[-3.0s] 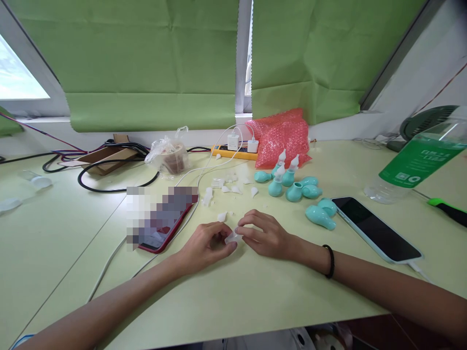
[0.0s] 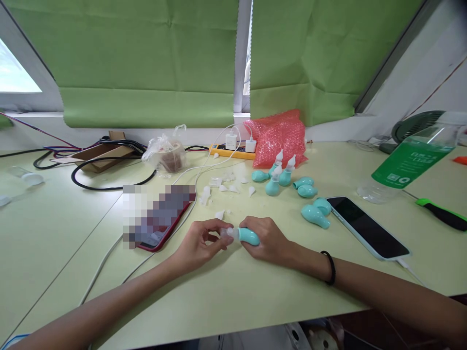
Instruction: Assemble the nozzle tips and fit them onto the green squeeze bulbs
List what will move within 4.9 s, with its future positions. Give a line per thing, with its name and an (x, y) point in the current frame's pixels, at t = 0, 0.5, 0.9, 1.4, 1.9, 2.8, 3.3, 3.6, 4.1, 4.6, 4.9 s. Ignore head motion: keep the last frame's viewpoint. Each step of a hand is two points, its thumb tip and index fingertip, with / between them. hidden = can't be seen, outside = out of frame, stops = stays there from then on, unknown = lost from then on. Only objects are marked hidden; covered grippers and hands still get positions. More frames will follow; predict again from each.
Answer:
green squeeze bulb: (249, 236) (251, 243) (247, 239) (206, 235) (208, 231) (215, 241) (215, 244) (214, 242) (228, 229) (254, 192) (259, 192)
clear plastic nozzle connector: (231, 233) (233, 246) (228, 232) (210, 211) (221, 221) (228, 233) (228, 235) (227, 234) (233, 212) (254, 179) (259, 179)
white nozzle tip: (220, 215) (220, 215) (220, 215) (220, 215) (230, 213) (238, 228) (237, 231) (236, 229) (236, 202) (256, 172) (261, 173)
left hand: (235, 239)/(235, 234) (235, 252)/(241, 245) (233, 243)/(235, 233) (212, 211)/(219, 213) (225, 227)/(226, 221) (232, 241)/(235, 228) (231, 245)/(235, 228) (230, 243)/(235, 227) (227, 232)/(229, 213) (229, 246)/(241, 234) (222, 239)/(232, 237)
right hand: (245, 237)/(241, 235) (245, 262)/(243, 254) (236, 258)/(235, 246) (227, 228)/(220, 206) (231, 219)/(231, 212) (240, 237)/(240, 232) (243, 245)/(245, 235) (242, 243)/(242, 231) (234, 201)/(238, 204) (255, 170)/(256, 176) (261, 165)/(264, 173)

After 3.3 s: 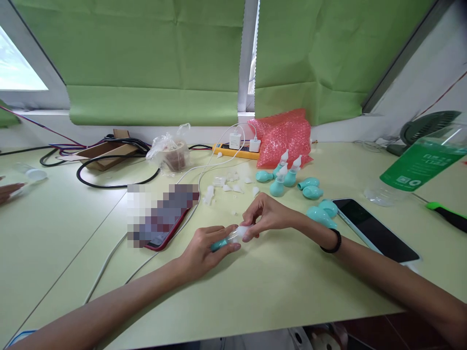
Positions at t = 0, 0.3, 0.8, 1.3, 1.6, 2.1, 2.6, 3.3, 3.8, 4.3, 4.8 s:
green squeeze bulb: (220, 244) (219, 242) (233, 230) (259, 192) (264, 192) (258, 182) (257, 181) (256, 187) (256, 195) stops
clear plastic nozzle connector: (233, 236) (233, 234) (239, 213) (260, 179) (265, 179) (265, 172) (264, 171) (266, 172) (259, 180) stops
white nozzle tip: (243, 232) (242, 230) (242, 202) (261, 173) (267, 173) (268, 167) (267, 166) (269, 167) (261, 173) stops
left hand: (237, 246)/(240, 229) (236, 245)/(239, 228) (232, 233)/(234, 213) (234, 247)/(246, 235) (226, 240)/(237, 238) (219, 236)/(221, 231) (217, 239)/(224, 238) (227, 241)/(238, 228) (233, 247)/(241, 232) (232, 244)/(243, 225) (224, 238)/(234, 235)
right hand: (249, 246)/(251, 236) (248, 244)/(248, 232) (240, 201)/(244, 204) (261, 170)/(261, 177) (267, 166)/(269, 173) (270, 160)/(270, 167) (269, 161)/(269, 167) (271, 159)/(271, 168) (261, 169)/(263, 178) (249, 191)/(242, 185) (210, 209)/(207, 204)

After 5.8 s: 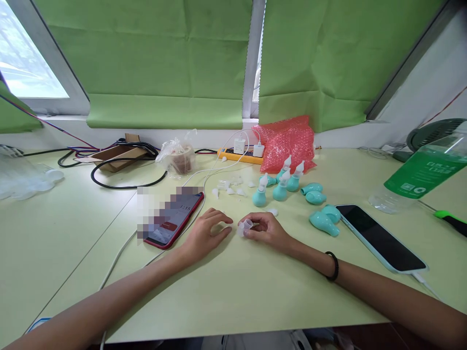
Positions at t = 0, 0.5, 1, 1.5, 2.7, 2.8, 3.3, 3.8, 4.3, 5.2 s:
clear plastic nozzle connector: (244, 227) (243, 231) (242, 232) (242, 231) (242, 230) (242, 230) (243, 229) (240, 229) (236, 234) (232, 232)
left hand: (231, 228)/(235, 226) (236, 232)/(238, 227) (237, 233)/(240, 230) (234, 232)/(244, 228) (231, 233)/(248, 224) (231, 233)/(248, 224) (231, 234)/(249, 224) (233, 233)/(244, 220) (243, 242)/(242, 240) (241, 237)/(242, 235)
right hand: (243, 232)/(241, 229) (242, 236)/(237, 234) (242, 239)/(237, 235) (241, 237)/(240, 238) (241, 234)/(238, 232) (241, 234)/(237, 232) (242, 234)/(236, 229) (242, 235)/(234, 225) (240, 240)/(230, 227) (243, 237)/(233, 222)

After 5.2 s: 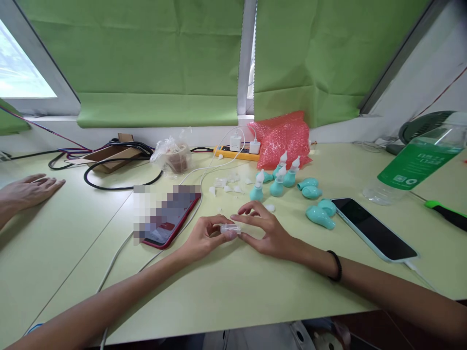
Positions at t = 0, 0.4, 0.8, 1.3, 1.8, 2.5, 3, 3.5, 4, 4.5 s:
green squeeze bulb: (320, 217) (320, 217) (314, 218) (256, 215) (249, 215) (250, 223) (252, 226) (253, 233) (251, 229) (253, 227)
clear plastic nozzle connector: (230, 229) (227, 225) (225, 220) (226, 220) (229, 219) (231, 225) (232, 232) (239, 240) (234, 235) (230, 230)
left hand: (239, 234)/(240, 232) (236, 235)/(235, 222) (231, 221)/(233, 221) (227, 222)/(224, 218) (228, 218)/(231, 216) (234, 226)/(236, 224) (235, 238)/(241, 232) (235, 256)/(242, 248) (231, 244)/(244, 230) (211, 190)/(216, 194)
right hand: (241, 234)/(230, 220) (301, 224)/(292, 212) (310, 221)/(304, 210) (251, 220)/(262, 209) (242, 220)/(250, 212) (238, 232)/(239, 223) (240, 240)/(237, 230) (244, 254)/(240, 239) (237, 247)/(238, 237) (237, 240)/(235, 231)

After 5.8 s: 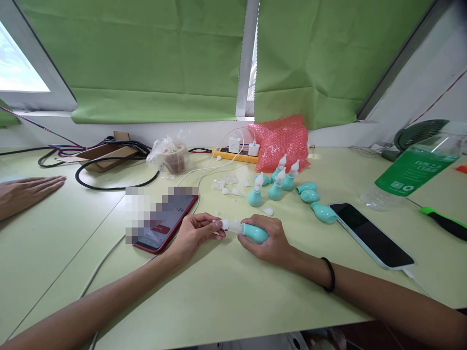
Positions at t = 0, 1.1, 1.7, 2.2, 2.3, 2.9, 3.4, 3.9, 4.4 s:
green squeeze bulb: (255, 233) (252, 236) (254, 236) (284, 193) (287, 189) (275, 198) stops
clear plastic nozzle connector: (235, 227) (235, 229) (237, 231) (279, 182) (285, 178) (279, 188) (280, 190) (278, 191) (276, 191)
white nozzle tip: (224, 225) (225, 228) (227, 231) (278, 175) (285, 170) (281, 182) (283, 185) (281, 184) (279, 184)
left hand: (222, 224)/(223, 225) (224, 225)/(225, 231) (225, 229)/(222, 235) (219, 228)/(225, 216) (220, 232)/(228, 220) (214, 224)/(222, 224) (212, 225)/(221, 225) (214, 225)/(223, 223) (209, 225)/(218, 225)
right hand: (242, 235)/(241, 229) (240, 239)/(240, 230) (239, 240)/(241, 230) (275, 190)/(279, 186) (281, 182)/(285, 181) (274, 190)/(275, 190) (275, 189)/(278, 181) (256, 206)/(261, 200) (210, 195)/(209, 192)

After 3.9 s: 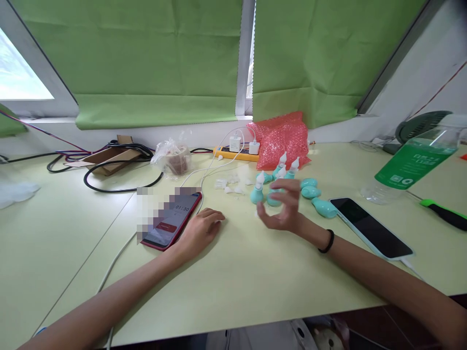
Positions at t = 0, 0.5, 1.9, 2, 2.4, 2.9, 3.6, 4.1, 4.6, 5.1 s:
clear plastic nozzle connector: (239, 190) hidden (244, 221) (244, 222) (238, 223) (238, 224) (237, 225) (237, 229) (239, 227) (240, 226)
left hand: (219, 223)/(227, 220) (214, 222)/(223, 222) (229, 231)/(228, 225) (228, 230)/(227, 225) (226, 226)/(227, 228) (233, 231)/(236, 230) (232, 230)/(237, 227) (232, 231)/(237, 224) (228, 235)/(238, 218) (229, 239)/(239, 217)
right hand: (259, 203)/(263, 197) (214, 194)/(212, 191) (242, 221)/(237, 215) (241, 221)/(236, 215) (240, 224)/(237, 210) (239, 220)/(242, 211) (237, 230)/(235, 222) (236, 232)/(241, 227) (238, 230)/(246, 226) (239, 228)/(247, 224)

